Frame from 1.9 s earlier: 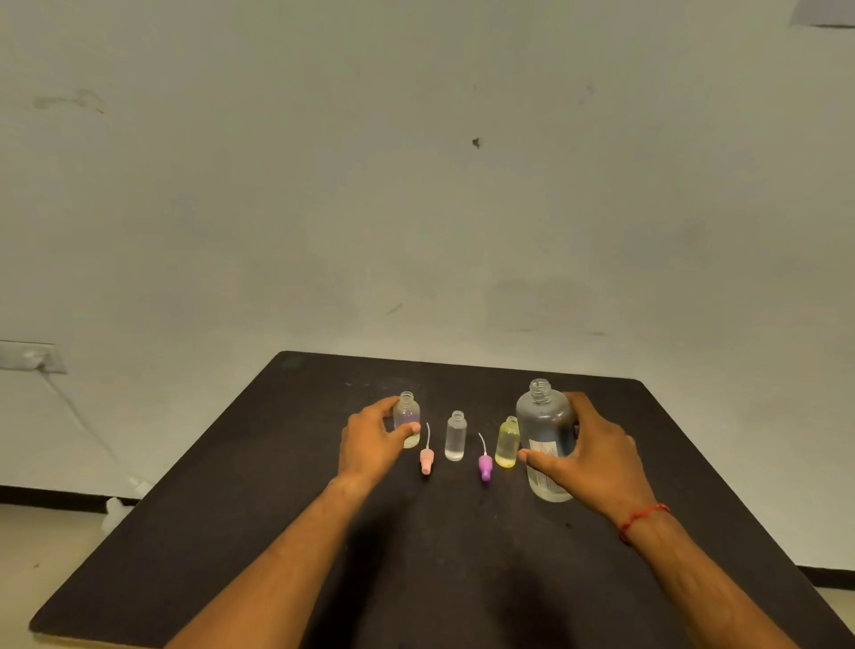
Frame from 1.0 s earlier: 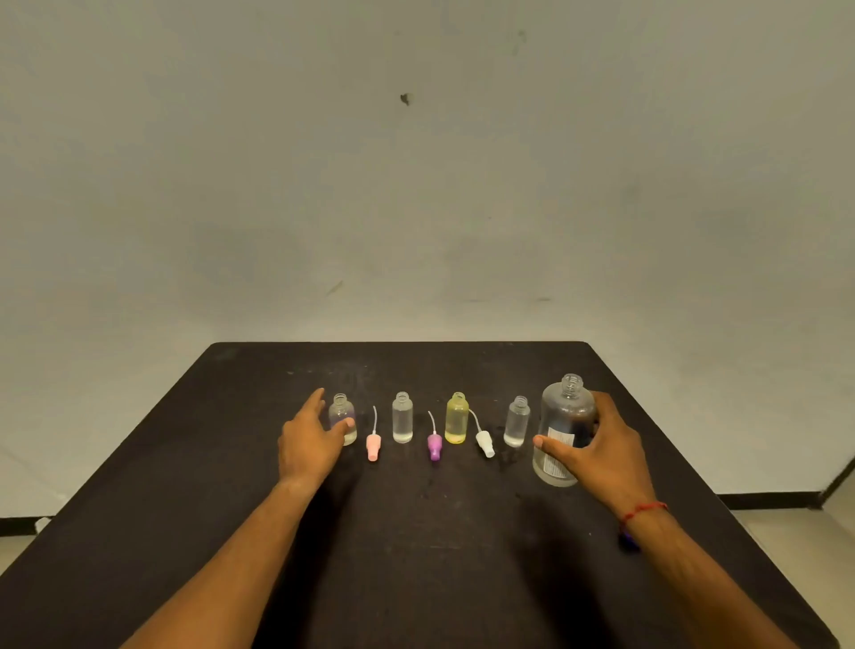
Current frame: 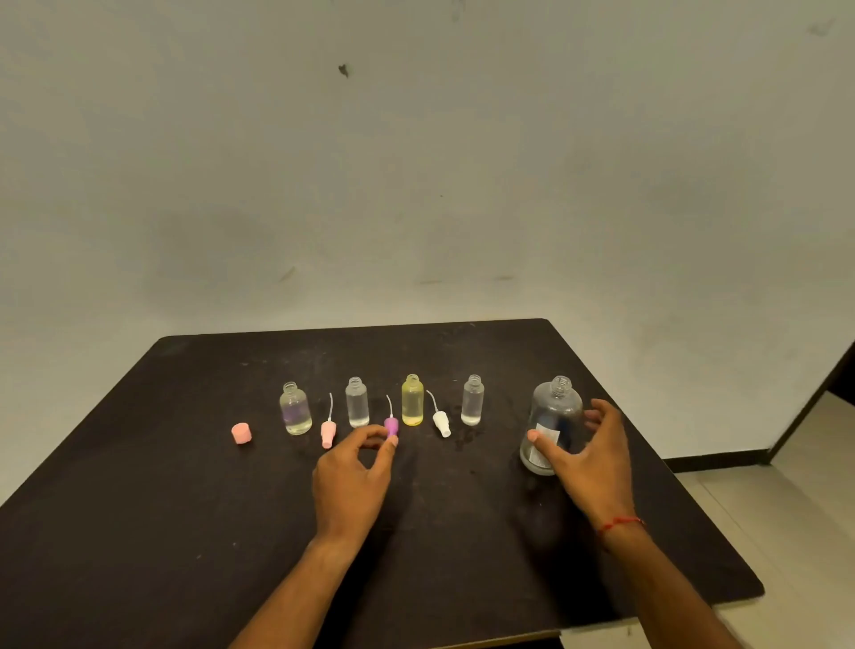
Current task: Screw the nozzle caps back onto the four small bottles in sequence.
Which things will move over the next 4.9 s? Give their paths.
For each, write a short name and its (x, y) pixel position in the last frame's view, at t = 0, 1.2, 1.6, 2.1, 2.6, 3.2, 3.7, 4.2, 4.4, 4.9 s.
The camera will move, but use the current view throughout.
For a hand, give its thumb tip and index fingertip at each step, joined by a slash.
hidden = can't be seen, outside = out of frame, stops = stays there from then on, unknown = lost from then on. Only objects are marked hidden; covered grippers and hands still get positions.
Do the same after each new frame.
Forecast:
large clear bottle with white label: (550, 426) (523, 448) stops
small slim clear bottle: (472, 400) (472, 400) (472, 400) (473, 396) (460, 393) (449, 393) (458, 400) (466, 403) stops
white spray nozzle cap: (441, 422) (452, 415) (490, 397) (513, 399) (522, 384) (512, 377) (499, 374) (478, 375) stops
left hand: (396, 437)/(390, 432) (412, 421)/(409, 419) (467, 423)/(446, 398) (487, 403)/(475, 389) (472, 400)/(460, 382) (464, 399)/(452, 379) (473, 407)/(462, 382) (484, 409)/(477, 384) (485, 410)/(481, 389) (483, 411)/(476, 392)
right hand: (530, 434)/(588, 401) (447, 413)/(452, 406) (479, 394)/(490, 387) (498, 395)/(512, 385) (507, 386)/(511, 374) (499, 377)/(500, 368) (492, 380)/(487, 364) (478, 397)/(467, 377) (471, 386)/(473, 377) (464, 388)/(470, 383)

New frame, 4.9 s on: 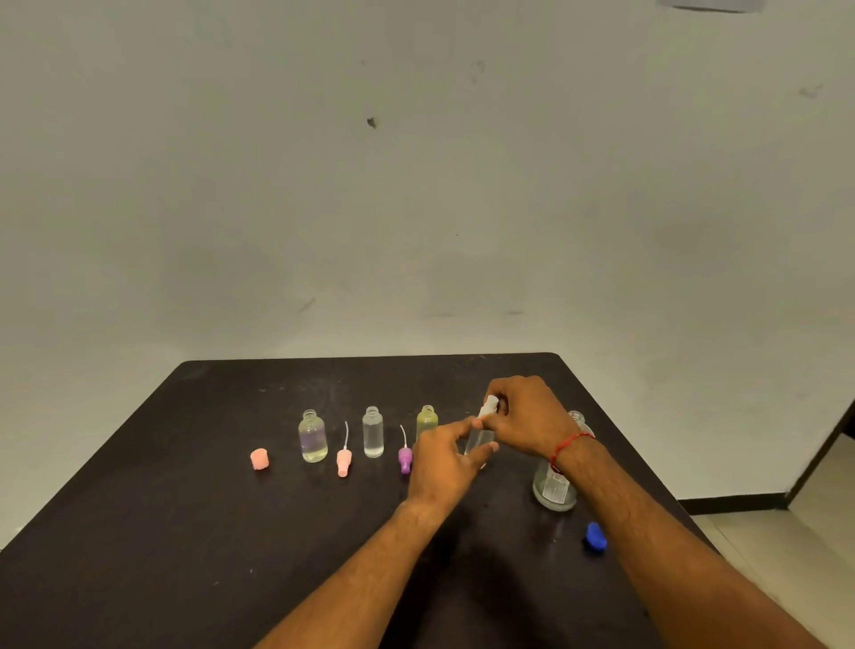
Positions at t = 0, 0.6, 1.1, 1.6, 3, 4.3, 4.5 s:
small slim clear bottle: (480, 438) (476, 435) (478, 430) (478, 430) (471, 413) (458, 421) (458, 421)
left hand: (498, 443)/(491, 425) (494, 432)/(491, 419) (494, 428)/(489, 426) (494, 426)/(490, 422) (475, 421)/(485, 432) (425, 415)/(405, 396) (436, 421)/(416, 398)
right hand: (480, 421)/(486, 415) (472, 415)/(487, 411) (474, 405)/(482, 393) (472, 407)/(482, 396) (472, 401)/(477, 390) (408, 459)/(415, 450) (399, 464)/(404, 470)

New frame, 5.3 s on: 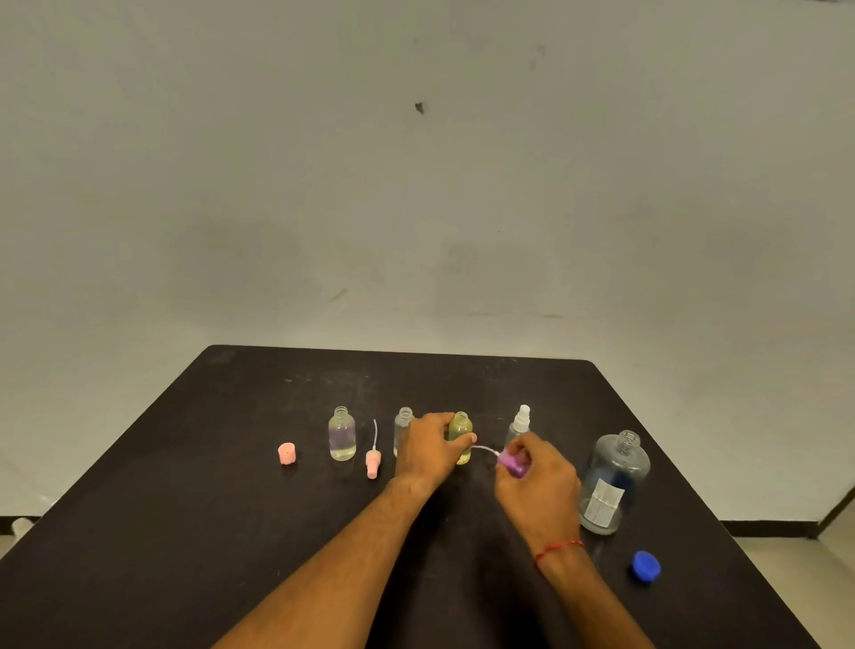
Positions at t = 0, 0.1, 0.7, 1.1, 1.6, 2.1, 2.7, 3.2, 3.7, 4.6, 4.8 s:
small yellow bottle: (461, 436) (461, 439) (466, 457) (472, 481) (479, 486) (483, 480) (480, 478) (483, 471) (480, 464) (472, 449) (467, 449)
purple spray nozzle cap: (512, 463) (522, 447) (514, 428) (485, 441) (490, 437) (487, 430) (483, 426) (487, 419) (490, 413) (475, 407) (470, 411)
left hand: (475, 435)/(469, 425) (476, 435)/(468, 428) (481, 453)/(469, 437) (494, 468)/(484, 462) (494, 474)/(486, 474) (496, 461)/(492, 449) (494, 455)/(492, 442) (498, 465)/(494, 433) (499, 453)/(491, 445) (469, 454)/(445, 421) (445, 450)/(430, 431)
right hand: (501, 465)/(506, 458) (510, 450)/(514, 438) (500, 434)/(499, 415) (480, 452)/(470, 440) (464, 452)/(486, 453) (474, 443)/(478, 431) (470, 439)/(482, 424) (481, 433)/(477, 414) (482, 426)/(484, 409) (460, 418)/(465, 402) (458, 420)/(463, 409)

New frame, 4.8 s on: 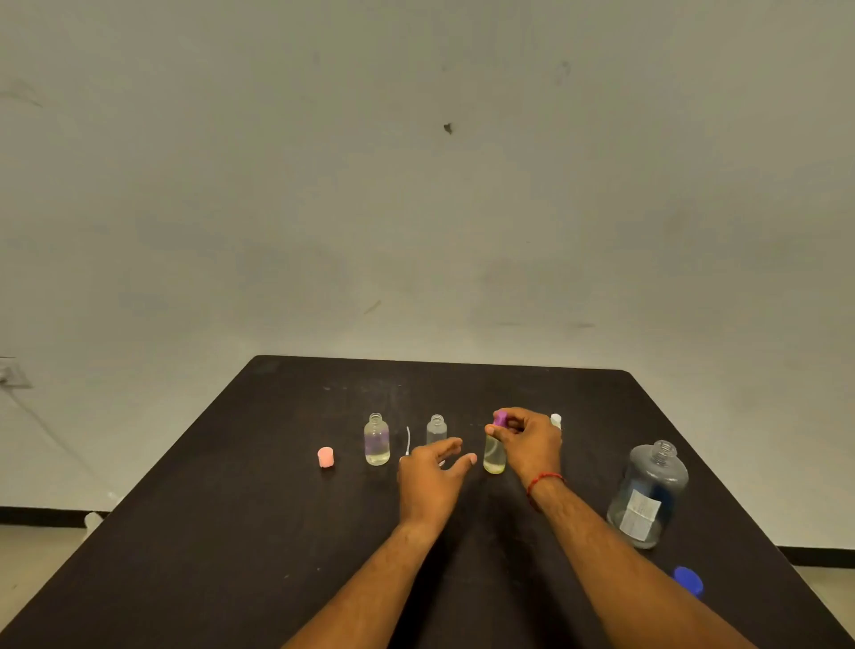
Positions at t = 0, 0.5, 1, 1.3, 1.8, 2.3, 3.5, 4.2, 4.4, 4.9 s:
small slim clear bottle: (436, 431) (436, 431) (436, 431) (436, 431) (434, 436) (428, 434) (442, 457) (439, 457) (445, 451) (443, 449)
pink spray nozzle cap: (405, 469) (405, 469) (401, 467) (400, 472) (448, 494) (487, 463) (451, 426) (447, 423) stops
left hand: (474, 456)/(460, 438) (437, 460)/(437, 460) (377, 445)/(386, 447) (387, 441)/(392, 434) (452, 446)/(436, 429) (441, 442)/(431, 433) (462, 461)/(451, 435) (460, 459)/(457, 442) (463, 458)/(457, 439) (463, 453)/(459, 434)
right hand: (487, 427)/(492, 417) (496, 429)/(511, 408) (395, 477)/(399, 457) (392, 473)/(398, 476) (441, 491)/(444, 469) (484, 464)/(478, 456) (435, 434)/(452, 429) (435, 438)/(458, 411) (445, 429)/(447, 389) (441, 426)/(448, 389)

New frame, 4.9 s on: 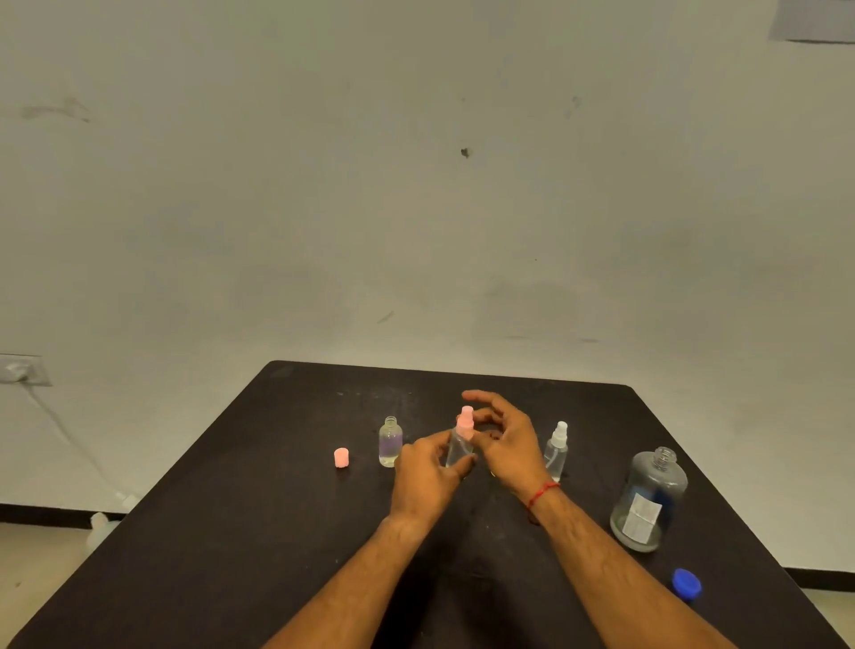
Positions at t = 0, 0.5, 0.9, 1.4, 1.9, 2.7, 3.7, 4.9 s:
small slim clear bottle: (458, 450) (457, 457) (456, 455) (448, 444) (437, 434) (433, 436) (413, 454) (413, 454)
pink spray nozzle cap: (465, 420) (468, 426) (461, 427) (455, 416) (444, 415) (438, 419) stops
pink screw cap: (341, 458) (341, 458) (341, 458) (341, 458) (341, 458) (341, 458) (339, 456) (402, 452)
left hand: (477, 454)/(472, 436) (476, 459)/(474, 446) (473, 461)/(470, 443) (463, 447)/(459, 440) (451, 445)/(450, 436) (442, 451)/(446, 440) (329, 454)/(332, 454) (400, 449)/(385, 426)
right hand: (457, 428)/(465, 394) (458, 437)/(456, 413) (451, 439)/(451, 424) (444, 426)/(448, 408) (443, 423)/(445, 406) (442, 429)/(441, 413) (366, 470)/(369, 447) (396, 454)/(392, 446)

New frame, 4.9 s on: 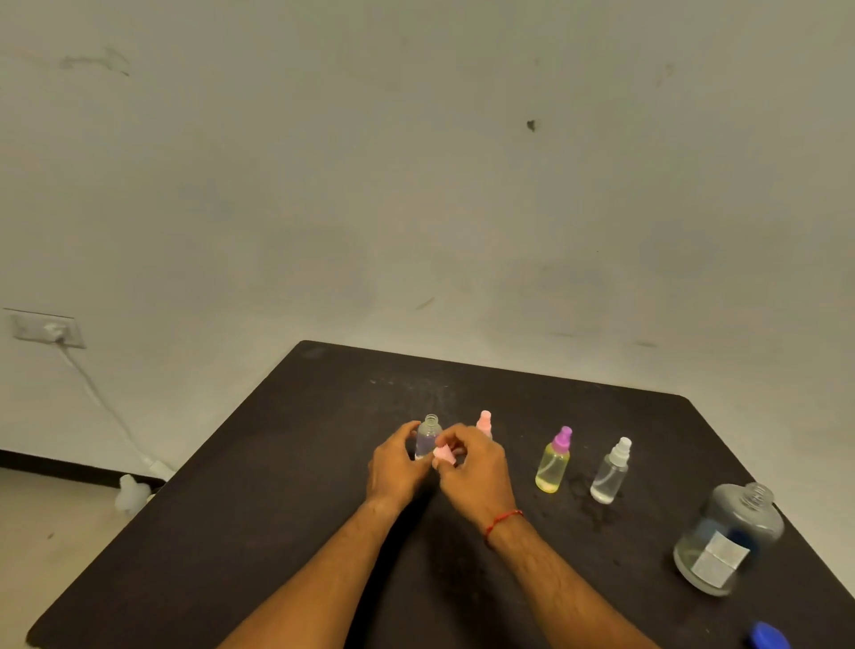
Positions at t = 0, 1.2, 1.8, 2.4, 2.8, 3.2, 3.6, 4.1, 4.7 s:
pink screw cap: (444, 455) (434, 411) (432, 411) (433, 415) (434, 417) (433, 422) (436, 420) (426, 421) (422, 417)
left hand: (440, 451)/(424, 423) (443, 450)/(429, 421) (445, 447)/(431, 420) (446, 450)/(431, 425) (446, 453)/(434, 427) (448, 448)/(434, 422) (448, 453)/(443, 436) (437, 447)/(429, 427) (435, 445)/(416, 420)
right hand: (440, 459)/(436, 450) (417, 414)/(437, 415) (421, 418)/(440, 417) (426, 418)/(436, 387) (425, 422)/(437, 396) (436, 428)/(418, 409) (433, 425)/(424, 414) (433, 450)/(449, 410) (458, 463)/(473, 431)

